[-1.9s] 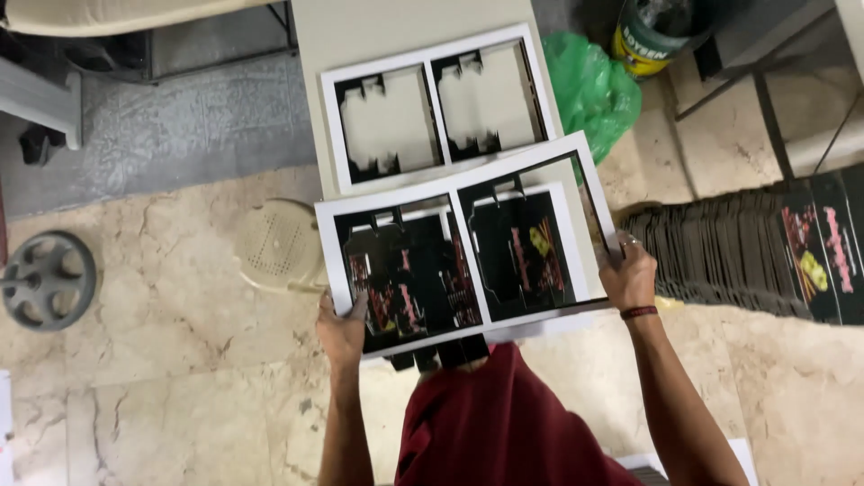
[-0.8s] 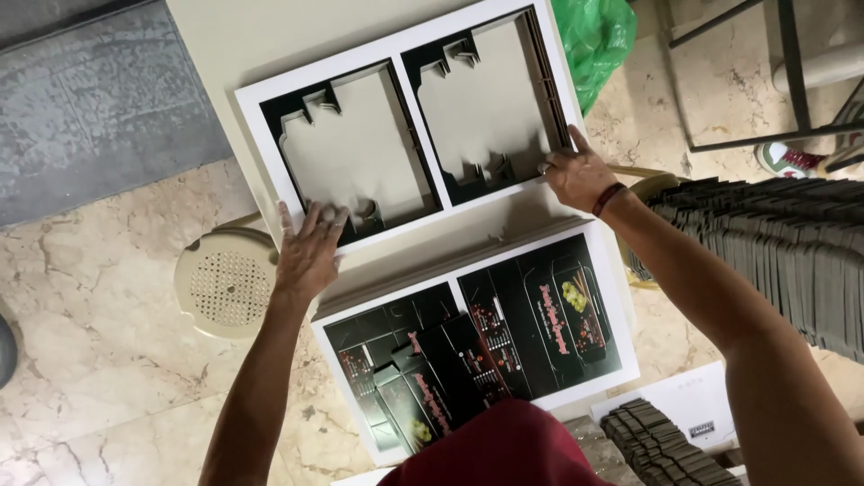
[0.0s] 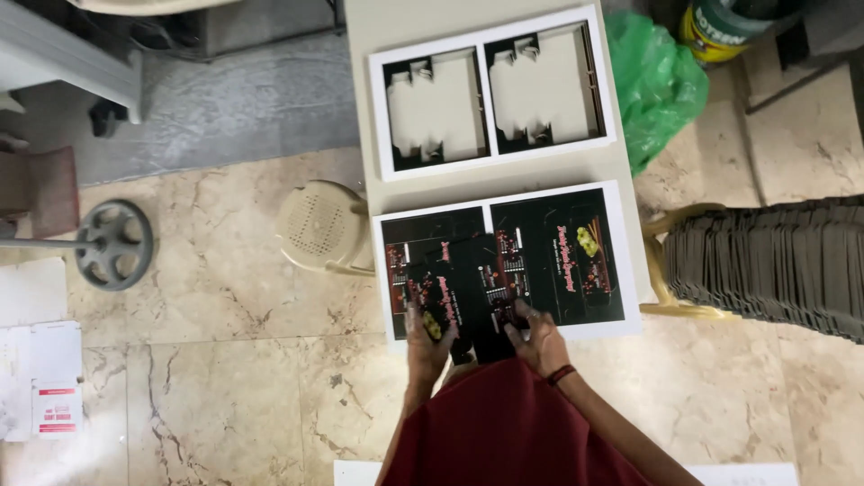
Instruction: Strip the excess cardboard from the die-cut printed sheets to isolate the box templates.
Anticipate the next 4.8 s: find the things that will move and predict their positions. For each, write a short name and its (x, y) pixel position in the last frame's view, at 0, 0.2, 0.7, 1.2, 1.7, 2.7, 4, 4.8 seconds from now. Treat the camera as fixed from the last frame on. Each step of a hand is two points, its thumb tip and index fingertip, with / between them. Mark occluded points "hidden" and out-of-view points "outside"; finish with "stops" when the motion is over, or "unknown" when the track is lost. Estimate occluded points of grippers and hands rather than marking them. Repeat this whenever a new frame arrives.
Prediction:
bunch of black printed box templates: (466, 297) (465, 305) (474, 292) (607, 298) outside outside stops
left hand: (460, 325)/(413, 296) (440, 318)/(403, 301) (422, 310)/(405, 288) (569, 309)/(551, 267) outside (660, 203)/(666, 163) (400, 235)/(389, 204) (398, 235)/(389, 208)
right hand: (506, 331)/(519, 313) (507, 322)/(519, 303) (526, 311)/(534, 285) (664, 324)/(673, 310) outside outside (606, 312)/(624, 305) (609, 315)/(627, 308)

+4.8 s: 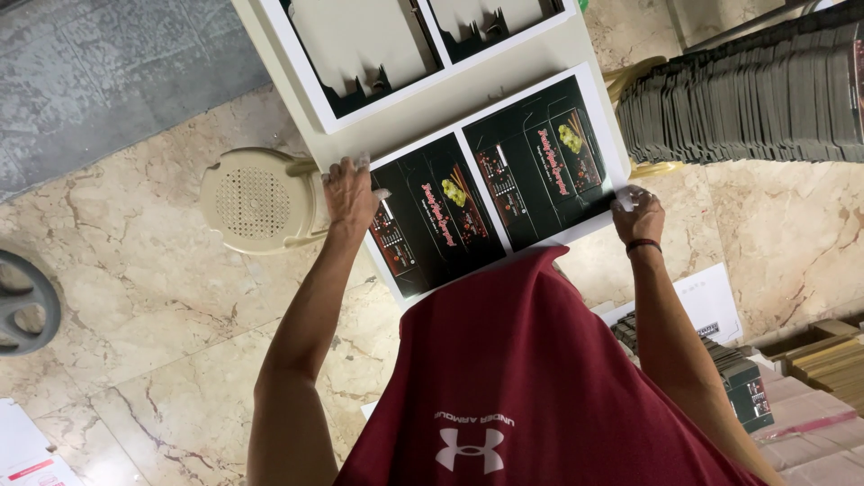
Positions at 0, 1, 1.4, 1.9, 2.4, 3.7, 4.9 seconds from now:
white-edged die-cut printed sheets: (483, 189) (482, 189) (486, 192) (497, 201) (495, 223) (500, 221) (504, 214)
left hand: (386, 190)/(364, 161) (383, 250)/(382, 256) (416, 292)/(415, 296) (407, 302)/(403, 291) (408, 311)/(389, 301) (581, 218)/(563, 156) (573, 207)/(581, 173)
right hand: (616, 200)/(629, 187) (609, 199)/(623, 187) (619, 197)/(629, 187) (643, 215)/(630, 226) (610, 241)/(598, 239) (592, 222)/(613, 214) (666, 171)/(657, 177)

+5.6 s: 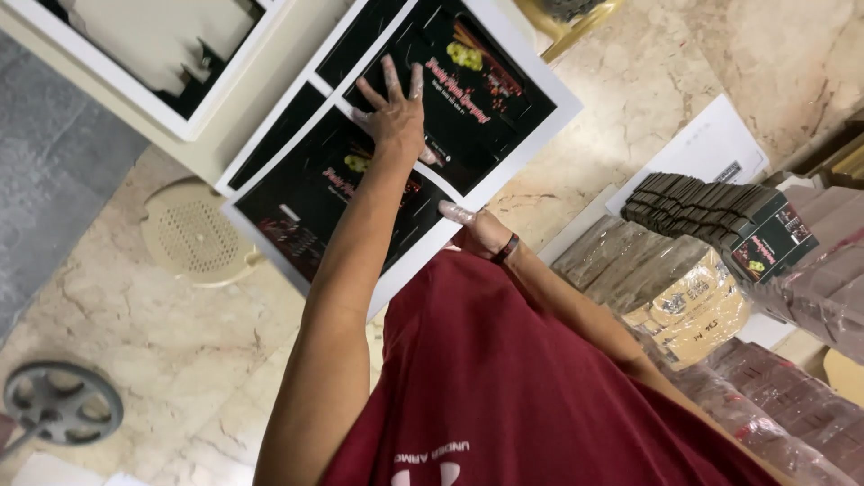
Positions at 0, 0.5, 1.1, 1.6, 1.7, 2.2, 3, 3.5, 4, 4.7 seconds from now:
white-edged die-cut printed sheets: (398, 155) (405, 150) (415, 150) (408, 157) (409, 151) (405, 151) (408, 160) (405, 150) (389, 149) (404, 170)
left hand: (432, 159)/(415, 66) (474, 145)/(463, 78) (501, 138)/(499, 71) (478, 150)/(499, 89) (482, 136)/(497, 84) (480, 114)/(500, 59) (426, 87)/(430, 54) (309, 168)/(289, 146) (354, 246)/(328, 190) (354, 247)/(371, 192)
right hand: (441, 208)/(438, 216) (483, 167)/(474, 179) (504, 143)/(500, 153) (502, 136)/(496, 152) (503, 137)/(497, 150) (498, 136)/(492, 141) (517, 136)/(516, 149) (402, 260)/(404, 268) (373, 273)/(390, 282) (374, 286)/(367, 294)

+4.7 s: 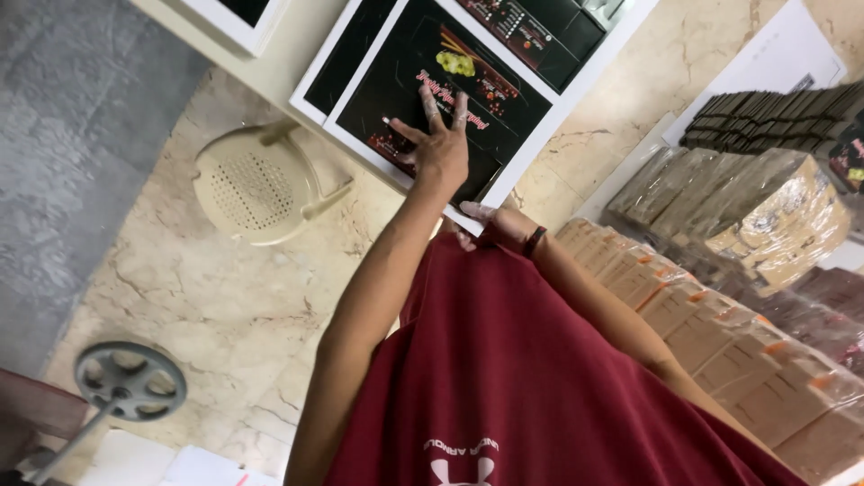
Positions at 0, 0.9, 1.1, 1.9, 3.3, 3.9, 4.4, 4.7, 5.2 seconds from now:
white-edged die-cut printed sheets: (502, 54) (492, 35) (481, 45) (495, 38) outside (490, 60) (486, 61) (492, 48) (493, 49)
left hand: (443, 156)/(460, 89) (488, 139)/(496, 78) (488, 154)/(522, 110) (489, 141)/(508, 109) (470, 103)/(463, 109) (595, 118)/(593, 104) (636, 5)/outside outside outside
right hand: (467, 200)/(459, 209) (505, 136)/(506, 155) (502, 136)/(509, 151) (503, 119)/(509, 120) outside outside outside/(651, 10) outside/(671, 9) outside

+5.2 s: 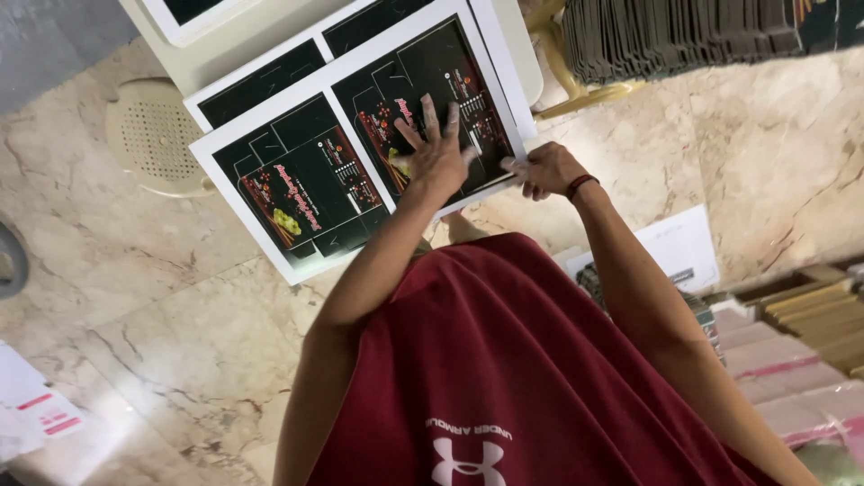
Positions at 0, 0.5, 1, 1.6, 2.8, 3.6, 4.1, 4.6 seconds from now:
white-edged die-cut printed sheets: (362, 149) (361, 151) (373, 156) (373, 157) (373, 137) (357, 131) (375, 141) (372, 138)
bunch of black printed box templates: hidden hidden hidden hidden (470, 113) (594, 140) outside outside
left hand: (476, 149)/(451, 97) (450, 186)/(453, 111) (421, 159)/(467, 123) (429, 169)/(475, 138) (492, 193)/(484, 172) (481, 179)/(475, 158) (421, 165)/(390, 138) unknown
right hand: (501, 160)/(520, 181) (446, 181)/(443, 213) (452, 171)/(446, 188) (440, 177)/(443, 196) (524, 157)/(495, 158) (636, 145)/(611, 159) outside outside

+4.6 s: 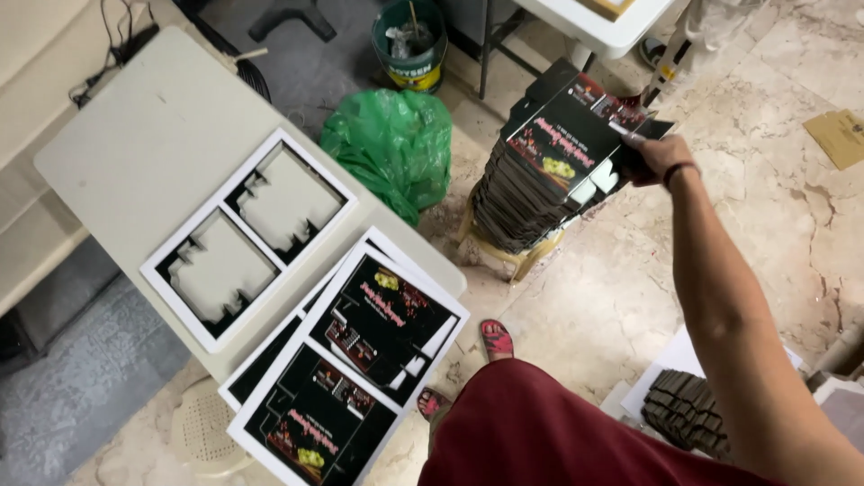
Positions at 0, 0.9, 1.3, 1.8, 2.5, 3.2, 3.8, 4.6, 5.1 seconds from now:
white-edged die-cut printed sheets: (351, 375) (336, 389) (339, 384) (351, 391) (338, 394) (344, 384) (356, 377) (217, 244) (227, 242)
bunch of black printed box templates: (583, 135) hidden hidden hidden hidden (566, 174) (566, 174) hidden hidden
right hand: (624, 138)/(637, 159) (373, 433)/(387, 420) (375, 426)/(387, 423) (346, 467)/outside (339, 483)/outside (448, 319)/(465, 299) (438, 303)/(446, 284) (327, 182)/(335, 166) (333, 241)/(332, 223)

